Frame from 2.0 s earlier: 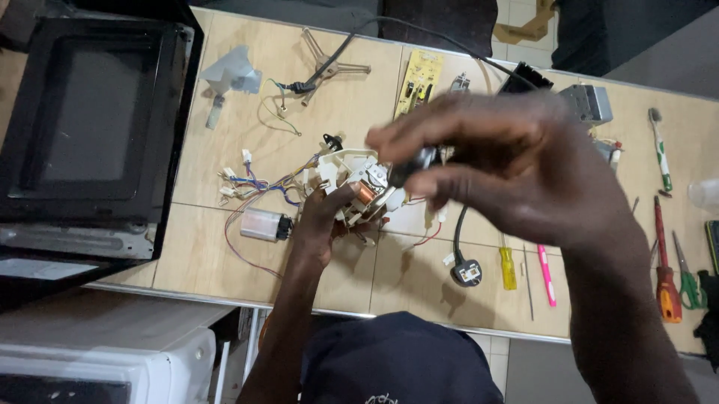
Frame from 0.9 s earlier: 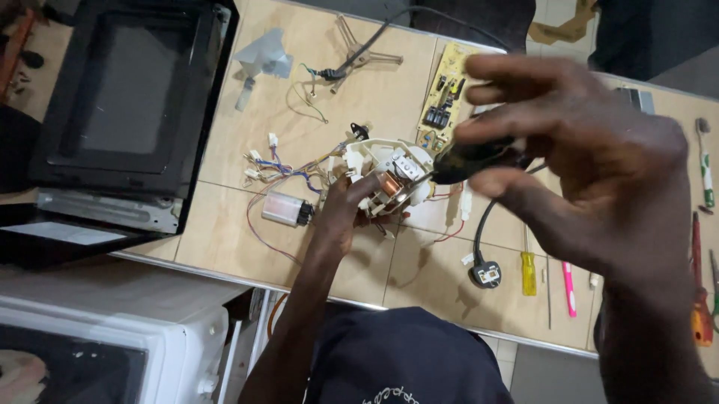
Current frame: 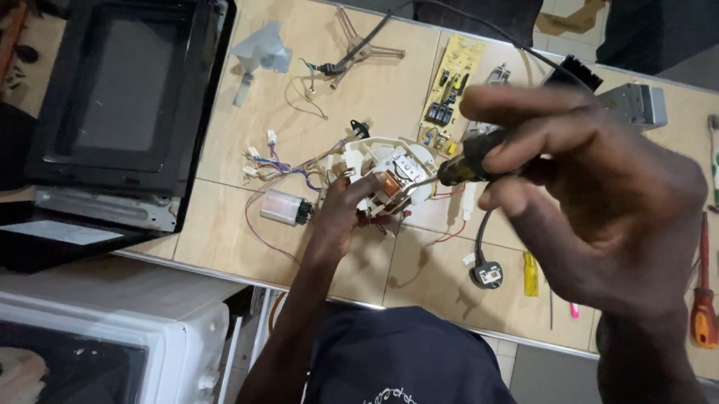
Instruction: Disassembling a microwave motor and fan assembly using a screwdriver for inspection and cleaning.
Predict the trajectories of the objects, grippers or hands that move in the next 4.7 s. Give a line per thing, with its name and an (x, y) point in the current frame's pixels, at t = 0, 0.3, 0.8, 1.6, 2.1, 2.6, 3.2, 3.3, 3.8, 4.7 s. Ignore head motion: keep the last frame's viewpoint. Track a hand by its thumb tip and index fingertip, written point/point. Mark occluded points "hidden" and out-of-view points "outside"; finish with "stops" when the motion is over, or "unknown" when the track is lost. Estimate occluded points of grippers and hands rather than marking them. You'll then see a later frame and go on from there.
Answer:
black and yellow long screwdriver: (452, 172) (452, 187) (453, 179) (458, 171) (462, 166) (465, 162) (466, 166) (465, 162) (473, 180) (485, 165)
left hand: (383, 173)/(378, 169) (384, 174)/(381, 161) (384, 176)/(385, 175) (387, 177)/(382, 173) (386, 176)/(388, 164) (387, 179)/(390, 164) (387, 175)/(389, 165) (391, 179)/(395, 173) (389, 175)/(389, 166) (389, 175)/(390, 162)
right hand: (488, 192)/(497, 159) (475, 211)/(472, 158) (497, 198)/(475, 163) (498, 163)/(480, 120) (492, 164)/(486, 115) (493, 164)/(491, 117) (455, 186)/(496, 140) (469, 163)/(495, 144) (446, 216)/(487, 152) (450, 186)/(476, 163)

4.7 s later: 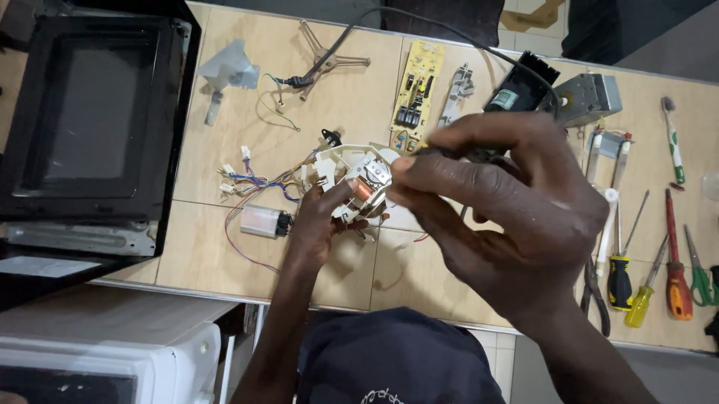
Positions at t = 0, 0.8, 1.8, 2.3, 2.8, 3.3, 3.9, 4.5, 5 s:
black and yellow long screwdriver: (418, 163) (405, 176) (398, 182) (399, 173) (408, 164) (463, 176) (401, 201) stops
left hand: (355, 180)/(358, 167) (353, 183)/(354, 167) (359, 182)/(367, 173) (354, 181)/(352, 175) (353, 179)/(351, 176) (354, 183)/(358, 185) (354, 176)/(349, 179) stops
right hand: (390, 186)/(408, 162) (415, 183)/(397, 148) (387, 206)/(393, 155) (416, 185)/(440, 144) (443, 168)/(455, 106) (427, 177)/(440, 168) (385, 193)/(386, 191) (382, 194)/(387, 186) (383, 194)/(391, 191)

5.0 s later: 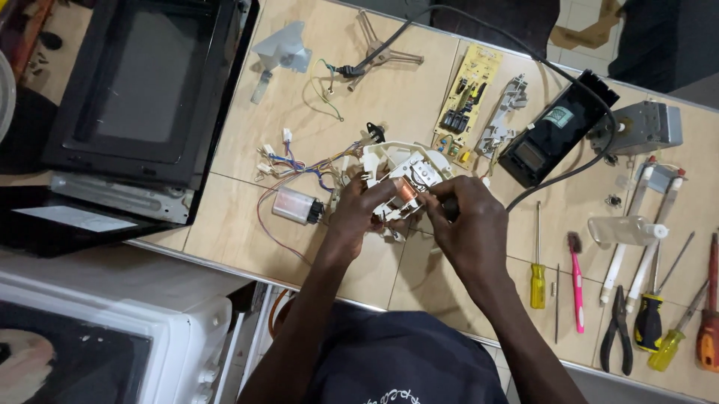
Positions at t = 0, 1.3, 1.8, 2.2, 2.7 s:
black and yellow long screwdriver: (447, 206) (455, 213) (515, 206) (531, 222) (656, 254)
small metal screw: (422, 193) (423, 197) (470, 197) hidden hidden
right hand: (427, 197)/(436, 196) (432, 201)/(429, 196) (482, 200)/(481, 187) (520, 230)/(515, 221) (679, 226)/(706, 193)

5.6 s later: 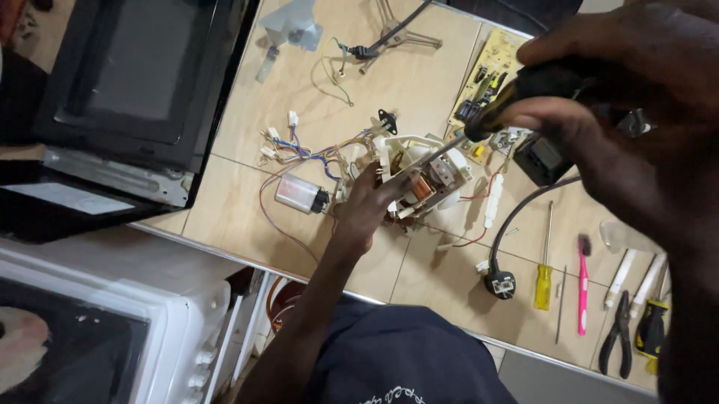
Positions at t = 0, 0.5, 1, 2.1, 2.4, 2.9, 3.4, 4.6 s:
black and yellow long screwdriver: hidden hidden (472, 98) (476, 107) (501, 102) (496, 124) (497, 123) (545, 195)
left hand: (410, 176)/(406, 165) (410, 171)/(402, 163) (407, 173)/(405, 166) (414, 172)/(404, 167) (418, 172)/(416, 171) (419, 171)/(411, 166) (424, 168)/(400, 163) (430, 196)/(401, 170)

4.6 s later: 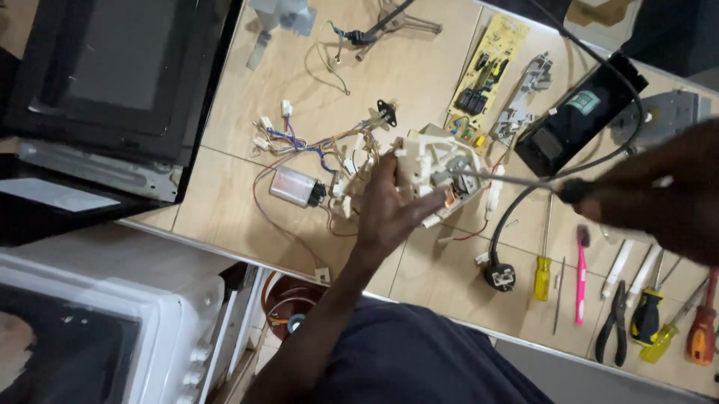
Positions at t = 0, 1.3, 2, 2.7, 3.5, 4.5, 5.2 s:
black and yellow long screwdriver: (567, 190) (588, 263) (545, 235) (535, 238) (524, 243) (518, 252) (576, 285)
white plastic fan and motor assembly: (438, 174) (462, 152) (441, 150) (439, 155) (444, 158) stops
left hand: (446, 189)/(413, 162) (474, 196)/(432, 153) (458, 191)/(406, 140) (451, 195)/(404, 140) (459, 199)/(414, 143) (468, 203)/(418, 149) (460, 202)/(409, 164)
right hand: (582, 196)/(582, 208) (639, 288)/(594, 269) (558, 264)/(557, 229) (544, 268)/(547, 228) (540, 276)/(536, 242) (545, 277)/(510, 254) (573, 315)/(588, 285)

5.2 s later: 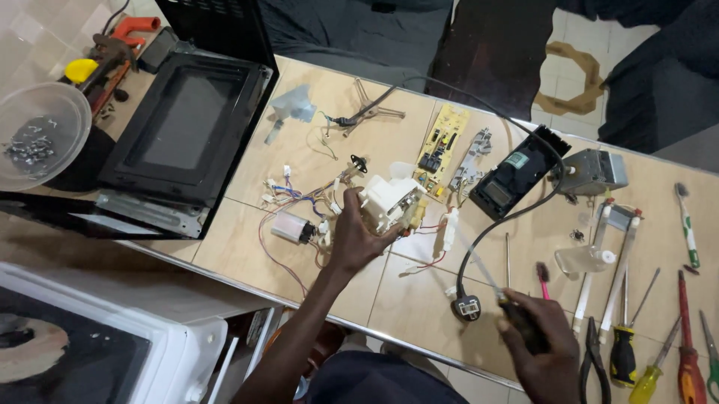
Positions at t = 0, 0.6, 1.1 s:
black and yellow long screwdriver: (500, 294) (519, 313) (533, 296)
white plastic fan and motor assembly: (393, 199) (406, 222) (436, 253)
left hand: (405, 230)/(365, 202) (416, 247)/(385, 210) (433, 271)/(411, 232)
right hand: (501, 321)/(508, 292) (519, 337)/(531, 315) (534, 320)/(542, 296)

